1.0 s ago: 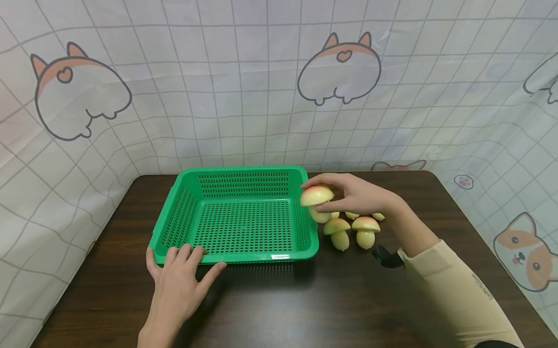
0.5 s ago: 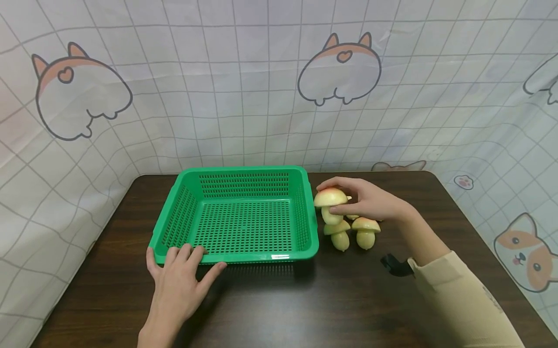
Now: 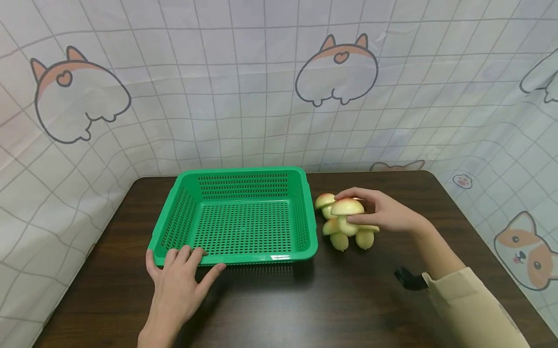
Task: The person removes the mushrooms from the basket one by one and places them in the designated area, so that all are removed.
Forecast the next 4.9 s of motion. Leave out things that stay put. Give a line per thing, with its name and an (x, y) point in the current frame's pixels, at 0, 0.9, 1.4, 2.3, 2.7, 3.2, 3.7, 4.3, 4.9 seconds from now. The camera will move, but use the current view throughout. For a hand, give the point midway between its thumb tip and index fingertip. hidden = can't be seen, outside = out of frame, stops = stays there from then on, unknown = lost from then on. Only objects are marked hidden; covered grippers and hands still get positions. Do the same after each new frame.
yellow mushroom with reddish cap: (348, 216) (371, 221) (381, 222) (394, 226) (394, 231) stops
right hand: (339, 210) (361, 214) (371, 214) (385, 217) (384, 222) (382, 224) (382, 223) (384, 222) (388, 217)

